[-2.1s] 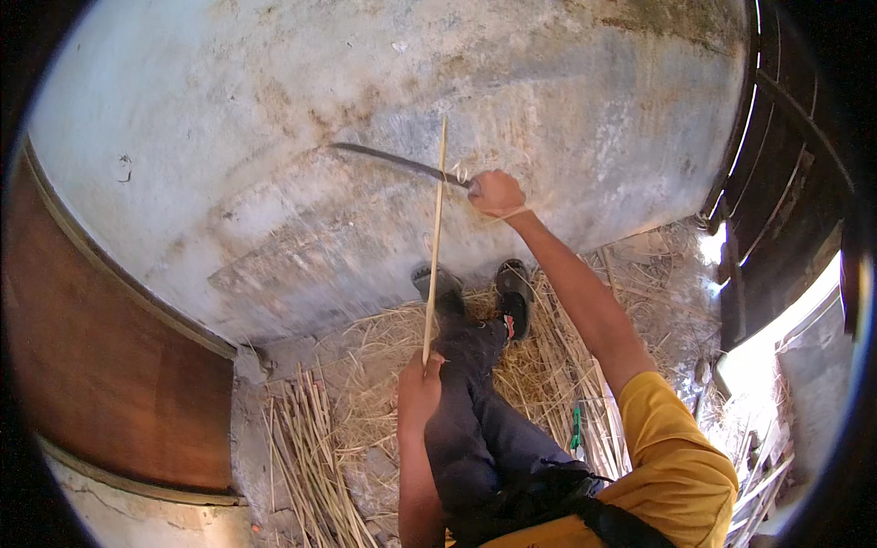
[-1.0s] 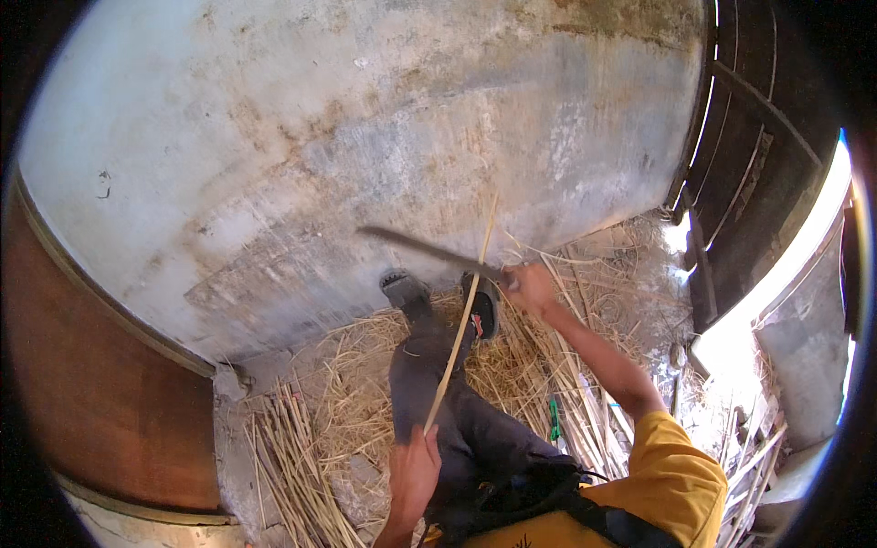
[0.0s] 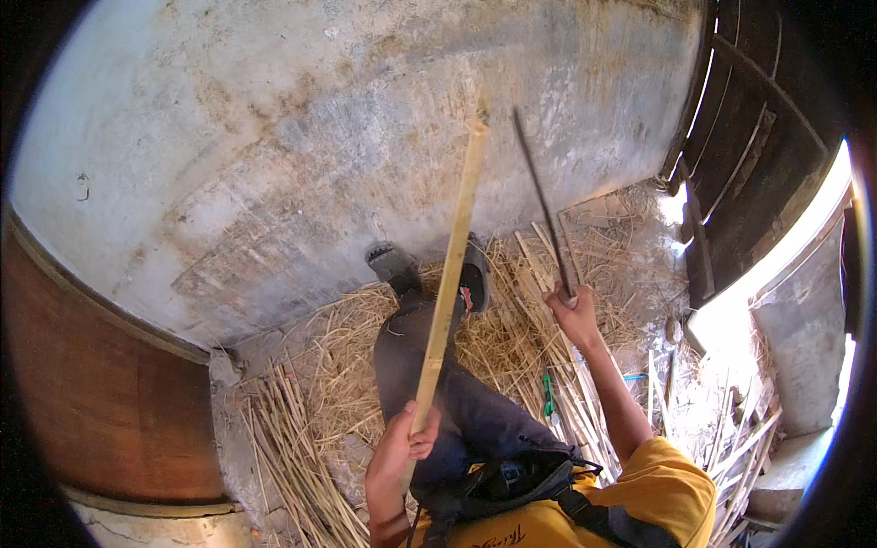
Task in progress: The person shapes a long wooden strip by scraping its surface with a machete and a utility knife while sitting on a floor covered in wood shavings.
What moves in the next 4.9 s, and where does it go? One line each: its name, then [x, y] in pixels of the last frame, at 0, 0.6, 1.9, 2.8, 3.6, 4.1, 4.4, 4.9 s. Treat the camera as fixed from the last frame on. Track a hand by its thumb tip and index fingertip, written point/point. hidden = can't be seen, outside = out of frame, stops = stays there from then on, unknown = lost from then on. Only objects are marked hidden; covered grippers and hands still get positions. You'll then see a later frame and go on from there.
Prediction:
long dark machete: [543, 203] [467, 182] [322, 324] [299, 271] [306, 261] [313, 251] [318, 275] [315, 180]
long pale wooden strip: [447, 301] [472, 287] [338, 274] [332, 273] [331, 278] [338, 270] stops
left hand: [408, 400]/[434, 426] [425, 393]/[446, 422] [380, 390]/[392, 403] [366, 393]/[375, 399] [366, 387]/[372, 394] [364, 319]/[373, 323] [361, 310]/[375, 327] [358, 309]/[370, 325]
right hand: [550, 298]/[556, 299] [471, 322]/[473, 321] [401, 300]/[397, 293] [382, 283]/[380, 276] [378, 251]/[380, 245] [381, 247]/[383, 239] [382, 252]/[383, 240] [378, 197]/[380, 195]

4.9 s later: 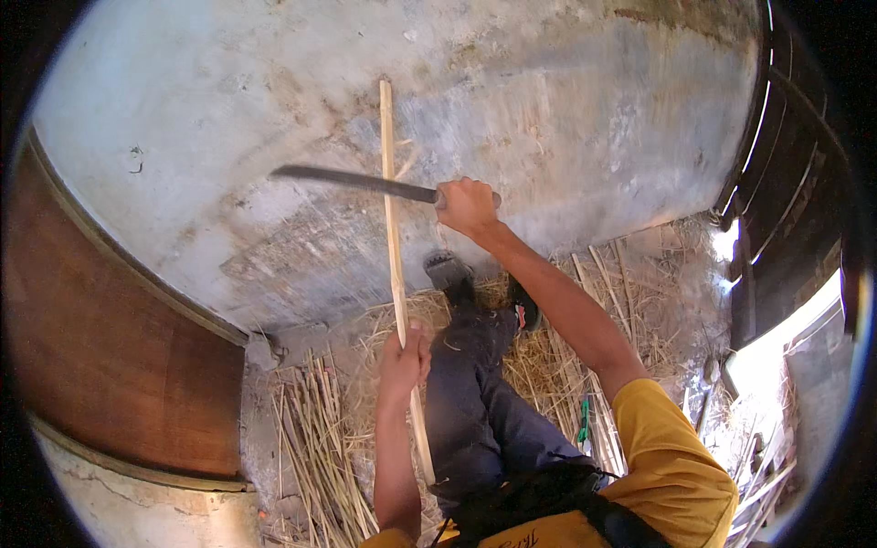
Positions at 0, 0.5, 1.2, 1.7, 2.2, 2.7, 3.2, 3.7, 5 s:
long dark machete: [381, 185] [368, 293] [389, 296] [391, 268] [424, 204] [419, 196] [400, 332] [400, 334] [397, 344]
long pale wooden strip: [396, 277] [404, 280] [426, 299] [432, 308] [447, 317] [445, 313] [459, 312] [454, 309] [450, 308]
left hand: [415, 320]/[424, 337] [413, 340]/[419, 351] [439, 331]/[440, 337] [441, 336]/[441, 343] [460, 346]/[453, 344] [452, 426]/[455, 431] [471, 422]/[475, 435] [464, 422]/[471, 436] [456, 420]/[462, 445]
right hand: [443, 209]/[445, 207] [457, 301]/[456, 284] [475, 314]/[473, 296] [463, 306]/[471, 300] [440, 290]/[448, 296] [455, 279]/[471, 295] [493, 339]/[494, 323] [483, 327]/[483, 312] [480, 331]/[479, 315]

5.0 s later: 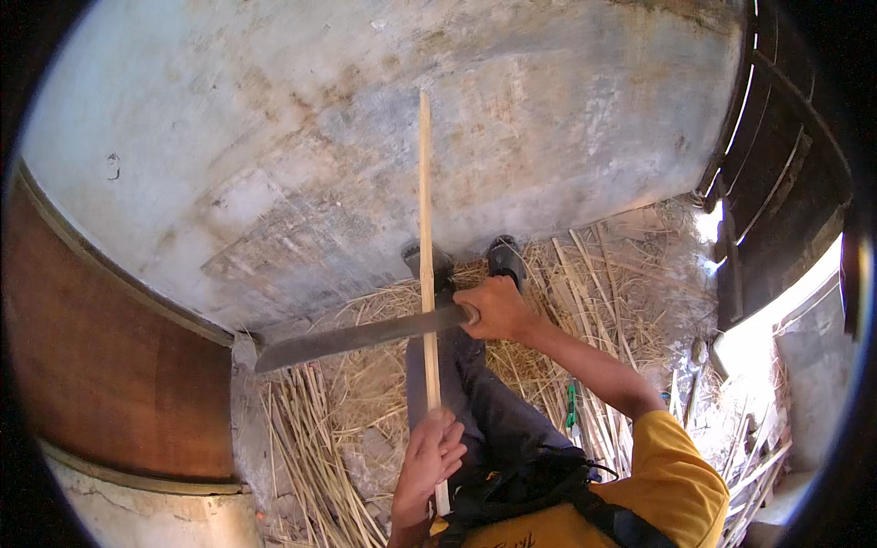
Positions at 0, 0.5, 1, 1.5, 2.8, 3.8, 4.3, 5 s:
long dark machete: [378, 332] [368, 307] [383, 233] [376, 236] [467, 234] [466, 227] [473, 203] [392, 323]
long pale wooden strip: [428, 293] [422, 297] [426, 296] [424, 299] [470, 333] [470, 328] [466, 307] [446, 289]
right hand: [462, 316]/[460, 300] [456, 306]/[454, 287] [458, 276]/[461, 262] [453, 280]/[457, 269] [469, 333]/[478, 332] [472, 338]/[484, 337] [468, 319]/[477, 317] [478, 316]/[477, 301]

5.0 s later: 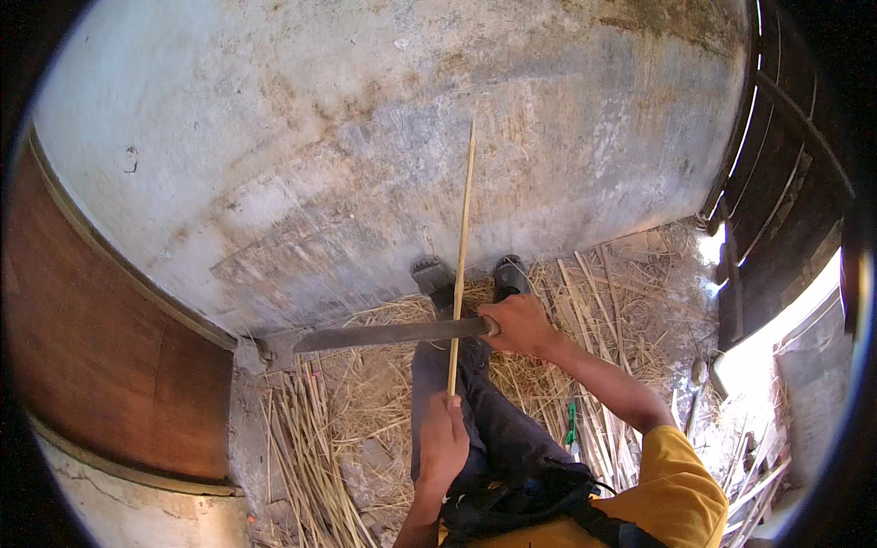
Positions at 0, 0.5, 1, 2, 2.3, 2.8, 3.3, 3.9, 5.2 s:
long dark machete: [403, 333] [395, 313] [400, 286] [414, 242] [400, 298] [402, 282] [405, 287] [427, 265] [427, 229]
left hand: [454, 402]/[452, 397] [452, 401]/[449, 405] [450, 401]/[445, 404] [443, 396]/[439, 402] [444, 397]/[441, 401] [442, 396]/[443, 401] [446, 398]/[442, 403] [442, 387]/[452, 406] [450, 387]/[456, 405]
right hand: [486, 330]/[486, 315] [482, 323]/[478, 307] [482, 319]/[483, 308] [481, 278]/[483, 265] [476, 294]/[475, 284] [476, 286]/[477, 274] [482, 272]/[483, 262] [486, 311]/[490, 299] [491, 276]/[491, 262]

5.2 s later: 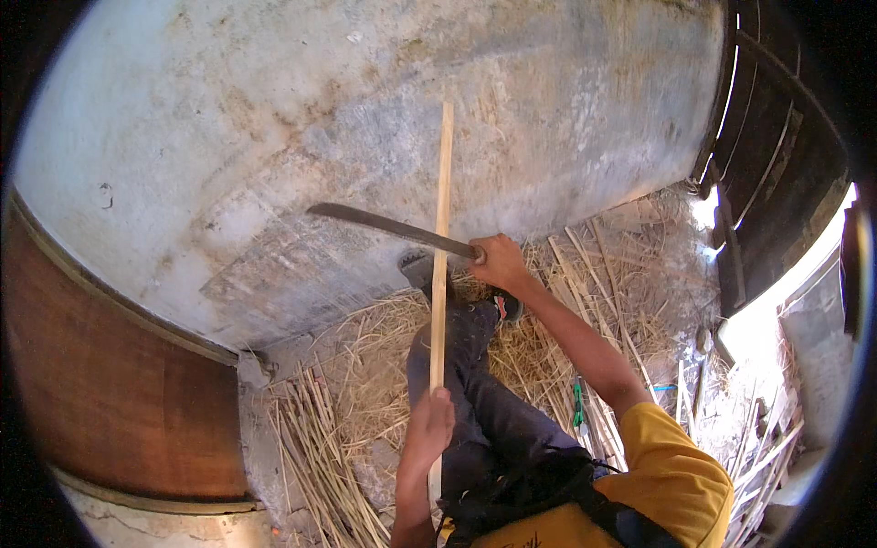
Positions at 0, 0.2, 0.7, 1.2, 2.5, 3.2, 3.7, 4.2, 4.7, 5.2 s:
long dark machete: [400, 229] [384, 279] [425, 218] [398, 314] [436, 191] [370, 300] [372, 408] [364, 393] [366, 429] [371, 458]
long pale wooden strip: [438, 293] [431, 298] [435, 295] [444, 296] [423, 303] [384, 285] [382, 282] stops
left hand: [441, 391]/[449, 409] [435, 391]/[444, 410] [426, 392]/[444, 406] [444, 393]/[447, 402] [421, 444]/[437, 430] [411, 455]/[436, 471] [413, 452]/[440, 466] [435, 446]/[440, 456] [449, 450]/[441, 456] [447, 453]/[431, 464]
right hand: [472, 270]/[470, 255] [467, 285]/[464, 271] [490, 255]/[492, 245] [482, 322]/[474, 305] [433, 322]/[435, 316] [468, 352]/[462, 348] [483, 384]/[465, 368] [480, 379]/[468, 364] [470, 387]/[463, 378] [471, 400]/[463, 390]

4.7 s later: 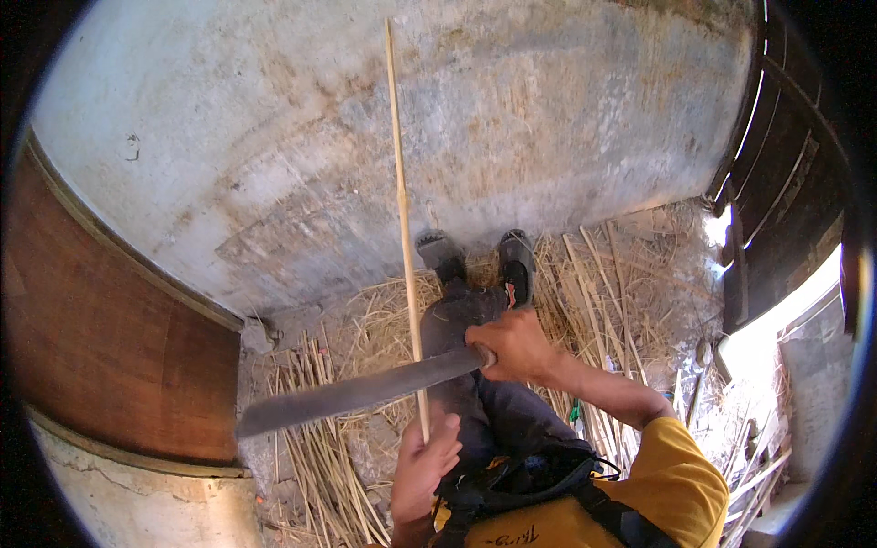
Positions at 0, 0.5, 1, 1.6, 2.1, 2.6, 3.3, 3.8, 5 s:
long dark machete: [375, 388] [377, 418] [376, 390] [359, 256] [355, 208] [361, 306] [358, 127] [341, 143] [516, 206]
long pale wooden strip: [406, 240] [407, 240] [408, 239] [406, 236] [404, 230] [399, 225] [408, 201] [389, 193] [502, 300]
left hand: [456, 415]/[448, 420] [454, 417]/[437, 427] [463, 417]/[446, 427] [459, 414]/[440, 422] [455, 412]/[436, 423] [452, 411]/[433, 421] [427, 397]/[407, 368] [431, 287]/[439, 282] [463, 411]/[456, 414]
right hand: [482, 357]/[477, 346] [482, 369]/[476, 357] [486, 340]/[478, 329] [475, 258]/[470, 245] [463, 208]/[460, 198] [463, 238]/[457, 230] [460, 159]/[458, 152] [457, 171]/[450, 160] [573, 265]/[573, 257]

